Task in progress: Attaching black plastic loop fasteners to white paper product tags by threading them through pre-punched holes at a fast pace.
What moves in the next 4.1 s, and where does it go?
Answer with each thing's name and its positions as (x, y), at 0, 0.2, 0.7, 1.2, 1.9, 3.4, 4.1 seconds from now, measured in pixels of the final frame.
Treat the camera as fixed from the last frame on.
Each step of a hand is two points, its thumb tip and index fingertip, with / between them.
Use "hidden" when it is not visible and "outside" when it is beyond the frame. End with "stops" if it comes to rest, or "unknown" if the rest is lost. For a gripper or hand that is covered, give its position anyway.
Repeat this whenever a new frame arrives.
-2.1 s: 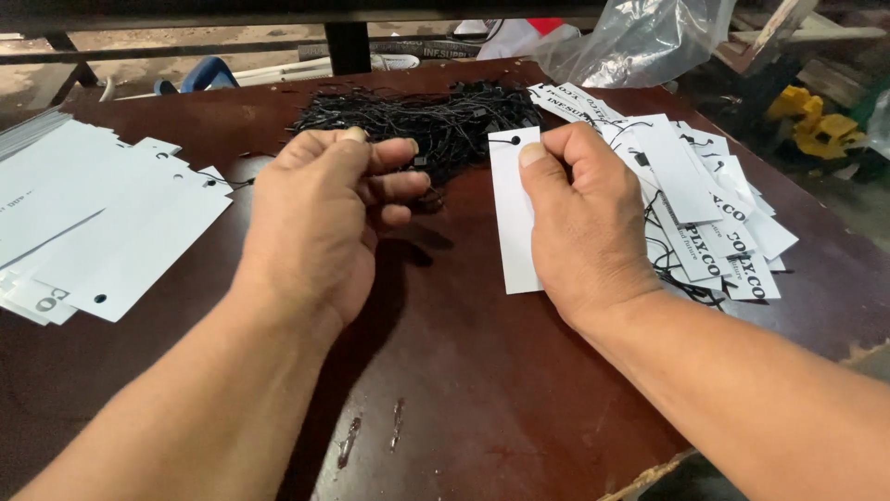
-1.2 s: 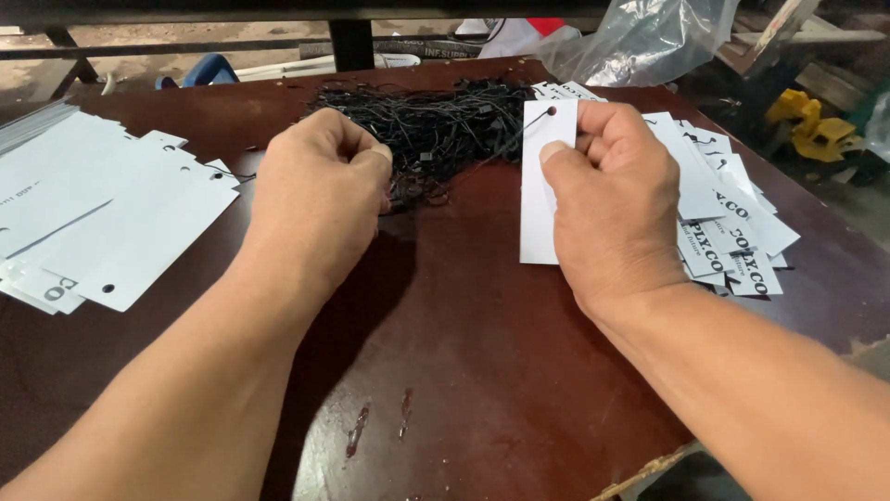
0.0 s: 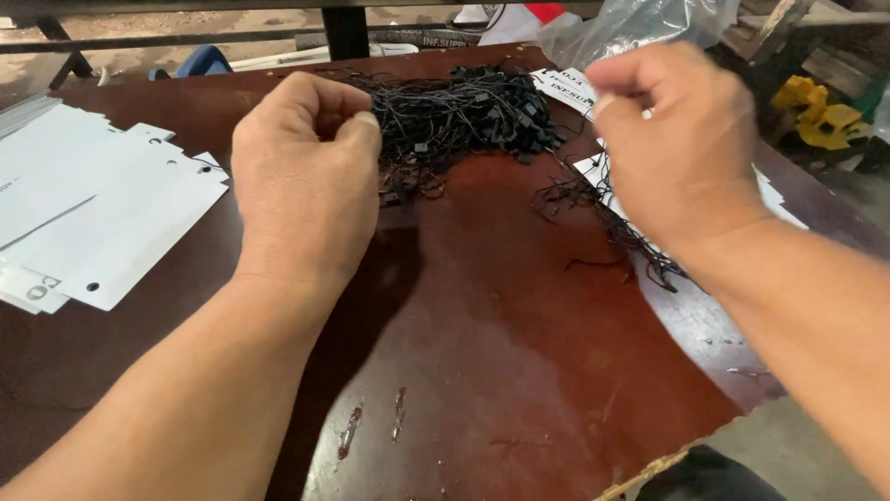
black loop fastener: hidden hidden hidden hidden (421, 204) (464, 196) (509, 155)
left hand: (355, 125)/(376, 120) (330, 139)/(351, 119) (392, 181)/(400, 188) (408, 189)/(400, 183) (359, 166)/(374, 155) (434, 209)/(446, 200) (473, 192)/(483, 168)
right hand: (614, 100)/(592, 83) (520, 159)/(496, 143) (461, 206)/(452, 167) (462, 207)/(454, 169) (470, 203)/(459, 179) (493, 185)/(479, 180) (540, 146)/(535, 141)

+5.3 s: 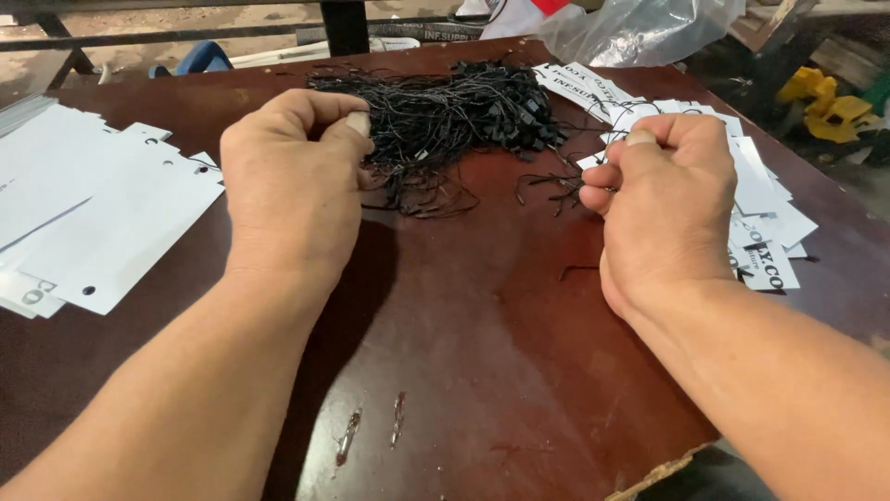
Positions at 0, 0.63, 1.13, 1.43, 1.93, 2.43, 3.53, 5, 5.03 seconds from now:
white paper tag: (150, 242) (150, 242) (150, 242) (150, 242) (150, 242) (166, 192) (450, 143) (502, 247) (504, 249)
black loop fastener: (501, 125) (477, 195) (471, 212) (469, 213) (472, 244) (478, 233) (487, 197) (500, 175) (501, 176)
left hand: (357, 125)/(373, 115) (458, 188)/(479, 176) (464, 197)/(474, 178) (457, 199)/(482, 183) (383, 137)/(396, 134) (155, 221)/(99, 234) (380, 155)/(421, 122) (481, 183)/(503, 191) (478, 185)/(499, 192)
right hand: (641, 145)/(635, 132) (514, 180)/(508, 174) (471, 212)/(495, 222) (468, 219)/(492, 225) (501, 182)/(507, 207) (513, 183)/(516, 206) (506, 184)/(513, 206) (505, 174)/(504, 196) (503, 175)/(504, 197)

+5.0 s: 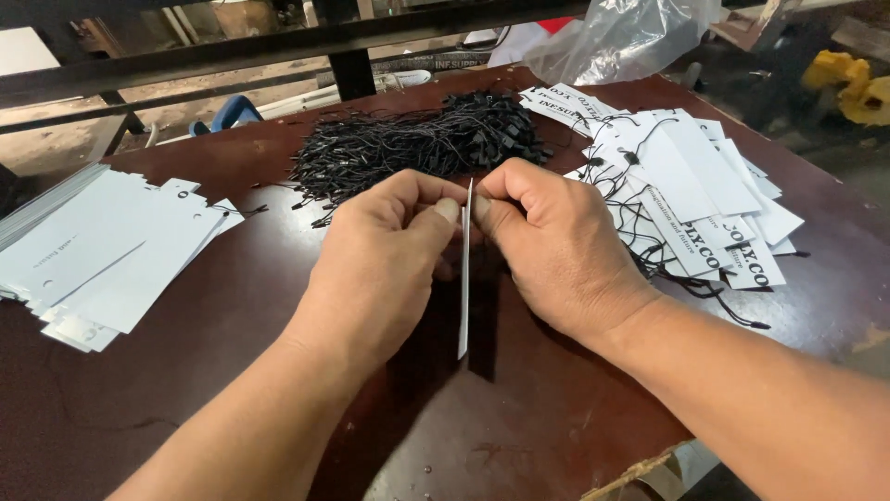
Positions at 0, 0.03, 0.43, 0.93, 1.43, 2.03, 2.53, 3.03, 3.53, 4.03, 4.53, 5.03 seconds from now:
white paper tag: (464, 269) (467, 270) (504, 267) (494, 234) (512, 222) (512, 212) (590, 158) (702, 149) (641, 154) (689, 180) stops
black loop fastener: (473, 203) (474, 204) (465, 204) (459, 173) (485, 162) (483, 159) (579, 104) (663, 132) (622, 160) (649, 151) stops
left hand: (451, 213)/(473, 218) (450, 215)/(471, 218) (451, 199)/(446, 223) (392, 188)/(398, 205) (269, 149)/(263, 169) (306, 163)/(289, 182) (398, 219)/(404, 236) (403, 220)/(399, 237) (400, 218)/(396, 237) (402, 223)/(405, 238) (399, 234)/(403, 239) (328, 215)/(342, 195)
right hand: (477, 202)/(478, 221) (475, 203)/(478, 222) (479, 183)/(510, 246) (485, 195)/(485, 209) (507, 183)/(517, 193) (532, 200)/(528, 158) (594, 160)/(588, 127) (706, 156)/(697, 115) (629, 157)/(616, 123) (493, 265)/(485, 229) (496, 259)/(485, 249) (513, 254)/(496, 234)

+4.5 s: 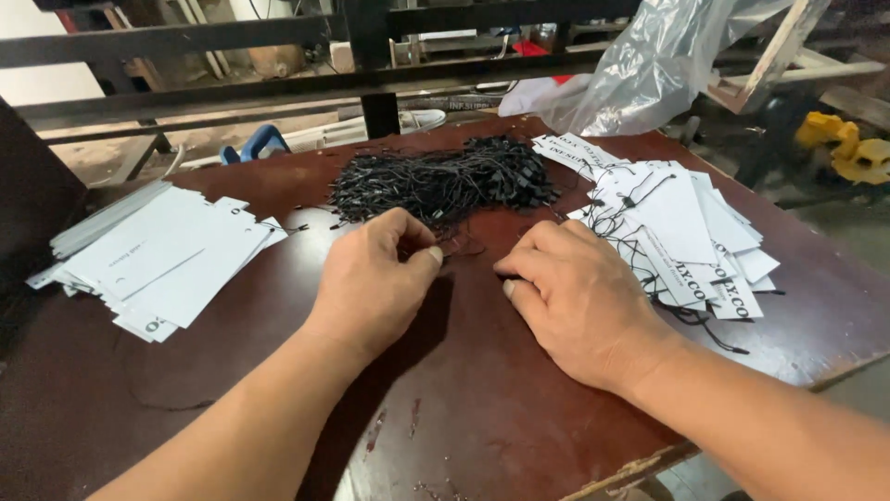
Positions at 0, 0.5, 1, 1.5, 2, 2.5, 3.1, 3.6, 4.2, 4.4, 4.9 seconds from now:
black loop fastener: hidden hidden hidden (449, 255) (455, 266) (467, 236) (464, 255) (459, 258) (484, 221) (483, 258) (466, 258)
left hand: (428, 255)/(430, 260) (367, 235)/(379, 219) (417, 250)/(406, 261) (441, 243)/(426, 256) (455, 274)/(473, 256) (431, 243)/(433, 249) (435, 246)/(440, 252) (447, 260)/(451, 262) (429, 246)/(435, 246) (429, 244)/(434, 248) (457, 257)/(458, 260)
right hand: (511, 280)/(501, 271) (526, 277)/(511, 259) (522, 283)/(514, 266) (457, 274)/(448, 252) (470, 267)/(481, 275) (507, 244)/(501, 258) (514, 242)/(514, 207) (470, 270)/(481, 284) (542, 225)/(521, 226) (546, 245)/(529, 207) (471, 269)/(474, 272)

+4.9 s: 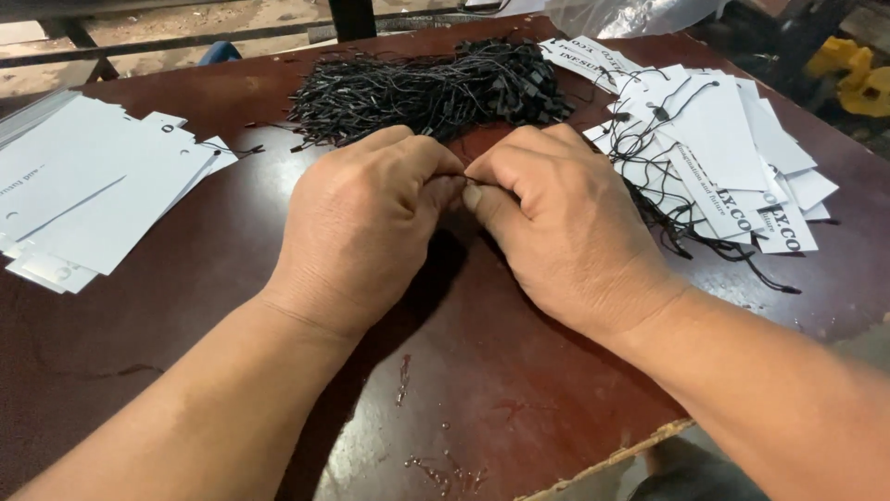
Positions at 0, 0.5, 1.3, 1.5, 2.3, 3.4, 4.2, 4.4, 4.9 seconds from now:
white paper tag: (146, 209) (146, 209) (146, 209) (146, 209) (172, 162) (462, 227) (519, 240) (526, 244) (517, 237)
black loop fastener: (463, 178) (472, 151) (461, 201) (462, 205) (488, 230) (487, 153) (491, 169) (493, 169) (465, 165)
left hand: (451, 178)/(452, 182) (414, 161)/(433, 154) (449, 180)/(445, 155) (450, 183)/(458, 160) (184, 179)/(91, 173) (455, 210)/(488, 160) (472, 165)/(465, 182) (472, 162)/(466, 188) (455, 174)/(459, 187)
right hand: (469, 192)/(472, 197) (520, 147)/(511, 172) (465, 206)/(453, 183) (460, 207)/(465, 209) (484, 185)/(491, 204) (508, 155)/(505, 167) (490, 166)/(480, 191) (490, 172)/(479, 198) (475, 176)/(476, 196)

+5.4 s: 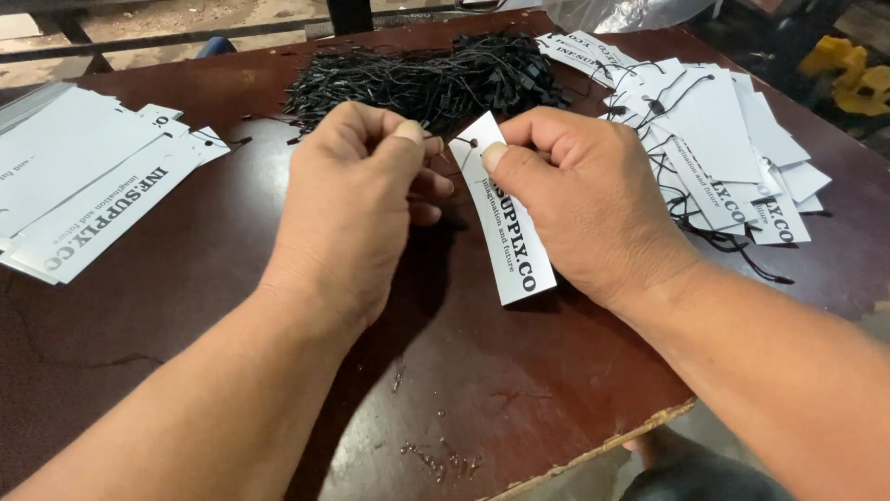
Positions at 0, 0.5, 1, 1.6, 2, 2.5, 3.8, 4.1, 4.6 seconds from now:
white paper tag: (503, 212) (507, 213) (515, 195) (512, 198) (499, 216) (536, 168) hidden (732, 94) (732, 94)
black loop fastener: (456, 141) (471, 152) (482, 134) (479, 145) (456, 167) (518, 108) hidden hidden hidden
left hand: (412, 126)/(414, 142) (469, 140)/(451, 151) (426, 158)/(409, 178) (471, 164)/(469, 141) (432, 184)/(425, 203) (440, 181)/(447, 174) (421, 156)/(434, 165) stops
right hand: (490, 152)/(475, 170) (490, 153)/(474, 171) (513, 141)/(512, 169) (504, 143)/(495, 164) (488, 158)/(478, 172) (545, 120)/(540, 122) (589, 49)/(572, 34) (591, 89)/(582, 81) (570, 102)/(570, 118)

